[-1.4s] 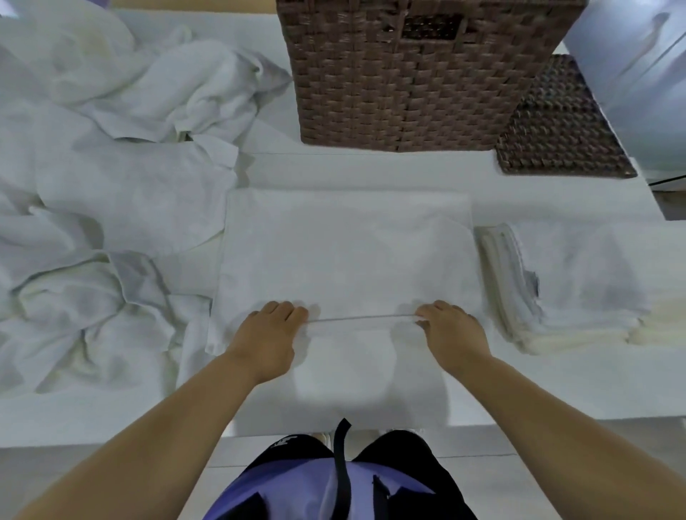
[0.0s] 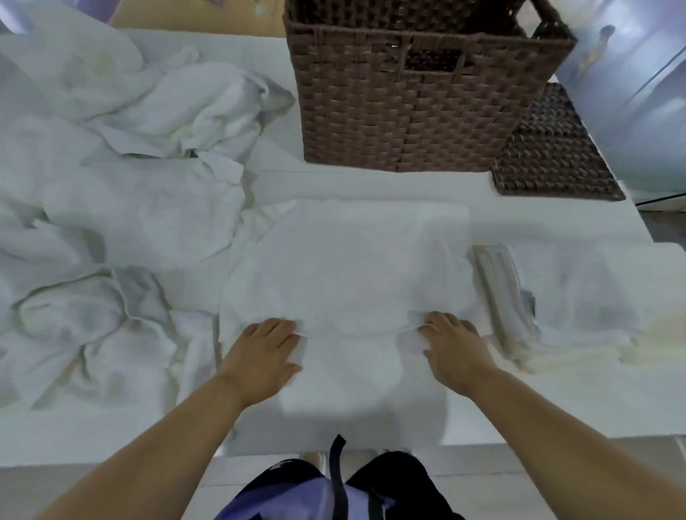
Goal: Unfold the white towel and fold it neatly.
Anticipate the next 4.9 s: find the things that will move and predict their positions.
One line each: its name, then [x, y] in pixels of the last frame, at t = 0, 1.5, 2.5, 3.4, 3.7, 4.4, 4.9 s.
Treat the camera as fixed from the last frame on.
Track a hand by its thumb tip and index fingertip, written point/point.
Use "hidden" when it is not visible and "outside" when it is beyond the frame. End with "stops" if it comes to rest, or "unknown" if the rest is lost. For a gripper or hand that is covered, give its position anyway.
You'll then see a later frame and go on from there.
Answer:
plain white towel: [348, 300] [370, 169] [353, 139] [354, 328] [352, 317] [363, 285] [366, 280]
left hand: [290, 373]/[288, 347] [250, 89]/[229, 85] [152, 45]/[165, 62] [245, 376]/[263, 358] [245, 348]/[262, 335] [296, 250]/[295, 238] [292, 234]/[285, 237]
right hand: [427, 344]/[418, 324] [521, 98]/[526, 98] [550, 73]/[537, 86] [463, 393]/[450, 398] [471, 368]/[458, 376] [440, 274]/[445, 265] [449, 245]/[446, 243]

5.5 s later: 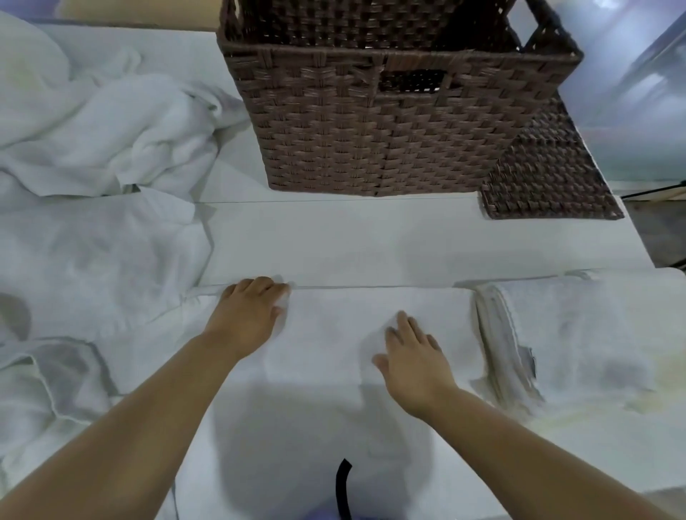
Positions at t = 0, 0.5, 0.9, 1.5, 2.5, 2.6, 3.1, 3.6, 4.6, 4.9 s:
plain white towel: [338, 338] [339, 332] [353, 330] [367, 347] [438, 442] [413, 432] [402, 408] [430, 360] [428, 346] [428, 346]
left hand: [279, 302]/[290, 278] [304, 336]/[279, 342] [324, 319]/[306, 319] [338, 312]/[333, 290] [391, 354]/[370, 323] [369, 361]/[343, 317] [359, 432]/[365, 389] [371, 392]/[371, 364] outside/[1, 497] outside
right hand: [380, 349]/[390, 324] [381, 297]/[385, 259] [381, 333]/[411, 308] [405, 346]/[428, 322] [483, 347]/[492, 313] [448, 358]/[474, 320] [458, 509]/[436, 443] [467, 388]/[454, 366] [193, 463]/[202, 418] [64, 472]/[110, 419]

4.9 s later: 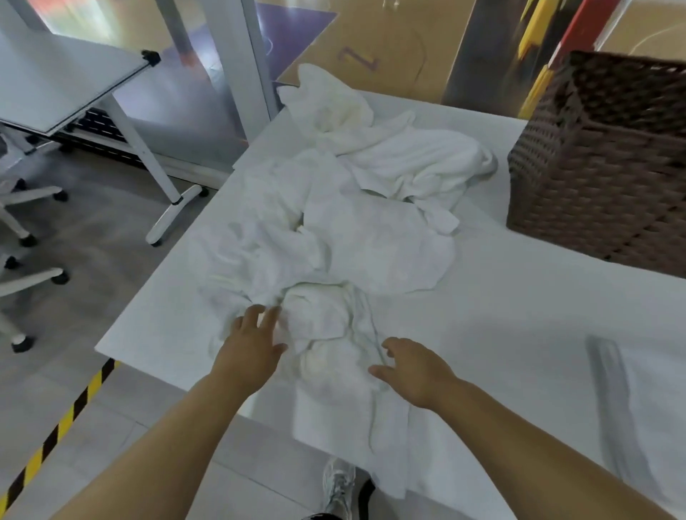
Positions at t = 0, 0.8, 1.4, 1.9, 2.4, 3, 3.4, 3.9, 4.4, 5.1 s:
white towel with green lettering: [338, 359] [368, 344] [405, 360] [412, 340] [502, 177] [432, 298] [426, 304] [407, 336] [401, 350] [400, 370]
left hand: [285, 341]/[276, 302] [304, 278]/[308, 287] [379, 321]/[362, 322] [421, 273]/[410, 263] [486, 79]/[478, 74] [378, 337]/[383, 328] [405, 339]/[391, 346] [361, 329]/[342, 306] [353, 357]/[310, 340] [311, 339]/[302, 343]
right hand: [367, 365]/[382, 348] [499, 288]/[489, 290] [471, 369]/[487, 341] [492, 278]/[487, 288] [681, 112]/[675, 113] [482, 380]/[479, 379] [483, 289]/[491, 273] [447, 326]/[454, 313] [441, 323]/[449, 324] [478, 314]/[494, 338]

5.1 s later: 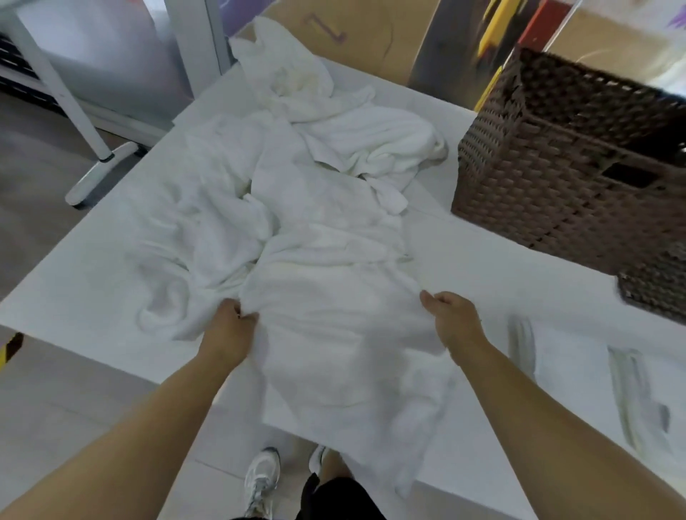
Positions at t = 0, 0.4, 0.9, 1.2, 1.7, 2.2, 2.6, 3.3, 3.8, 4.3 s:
white towel with green lettering: [343, 343] [332, 353] [352, 380] [425, 427] outside [384, 466] [402, 360] [409, 346] [413, 346] [417, 346]
left hand: [254, 312]/[243, 316] [236, 250]/[234, 256] [240, 281]/[242, 221] [232, 238]/[242, 203] [158, 454]/[180, 437] [285, 349]/[283, 354] [351, 239]/[346, 213] [358, 365]/[362, 341] [356, 415]/[355, 399] [340, 380]/[355, 374]
right hand: [419, 291]/[431, 314] [472, 327]/[483, 309] [579, 349]/[600, 318] outside outside [556, 454]/[564, 466] [530, 325]/[549, 313] [464, 378]/[472, 352] [432, 463]/[444, 439] [465, 430]/[455, 425]

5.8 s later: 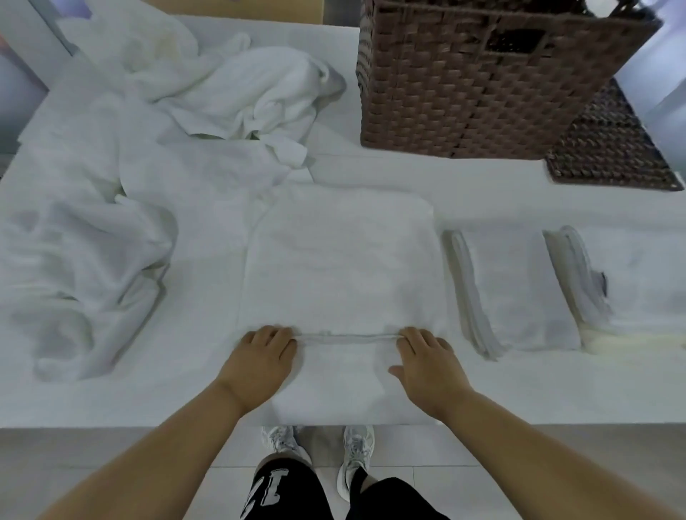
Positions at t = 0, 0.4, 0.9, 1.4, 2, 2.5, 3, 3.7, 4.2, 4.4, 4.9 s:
white towel with green lettering: [345, 295] [345, 299] [349, 283] [366, 183] [339, 192] [341, 306] [340, 341] [338, 344] [333, 338] stops
left hand: [282, 352]/[284, 346] [296, 354]/[285, 348] [289, 309]/[291, 305] [228, 142]/[228, 143] [170, 46]/[197, 46] [246, 367]/[256, 368] [271, 347]/[274, 343] [303, 373]/[290, 316] [245, 289]/[223, 289] [251, 291]/[224, 299] [230, 280]/[225, 287]
right hand: [396, 387]/[407, 361] [412, 360]/[411, 353] [414, 293]/[418, 298] [489, 155]/[504, 156] [506, 55]/[487, 82] [441, 339]/[435, 339] [412, 336]/[412, 336] [401, 355]/[408, 309] [408, 267]/[423, 281] [397, 274]/[408, 281] [403, 264]/[416, 259]

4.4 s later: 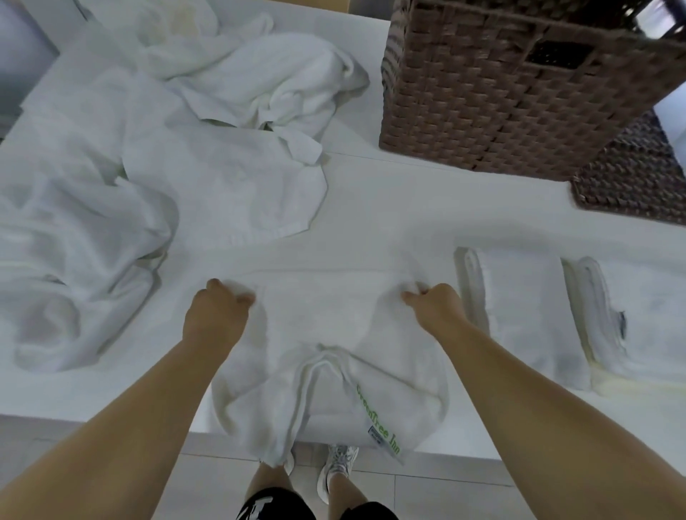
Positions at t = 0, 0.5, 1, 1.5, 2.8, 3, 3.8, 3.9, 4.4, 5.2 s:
white towel with green lettering: [330, 352] [328, 349] [329, 345] [332, 349] [338, 324] [337, 317] [337, 300] [339, 299] [357, 302] [390, 268]
left hand: [249, 293]/[220, 298] [228, 279]/[222, 286] [252, 296]/[243, 277] [299, 354]/[274, 336] [263, 297]/[266, 284] [272, 286]/[277, 272] [280, 277]/[308, 257] [291, 273]/[305, 262] [338, 278]/[317, 267] [354, 253]/[362, 211]
right hand: [404, 290]/[414, 297] [411, 280]/[426, 277] [413, 291]/[416, 273] [378, 341]/[388, 328] [397, 292]/[398, 291] [393, 281]/[400, 284] [381, 314]/[373, 292] [398, 299]/[374, 272] [385, 315]/[415, 306] [427, 283]/[445, 246]

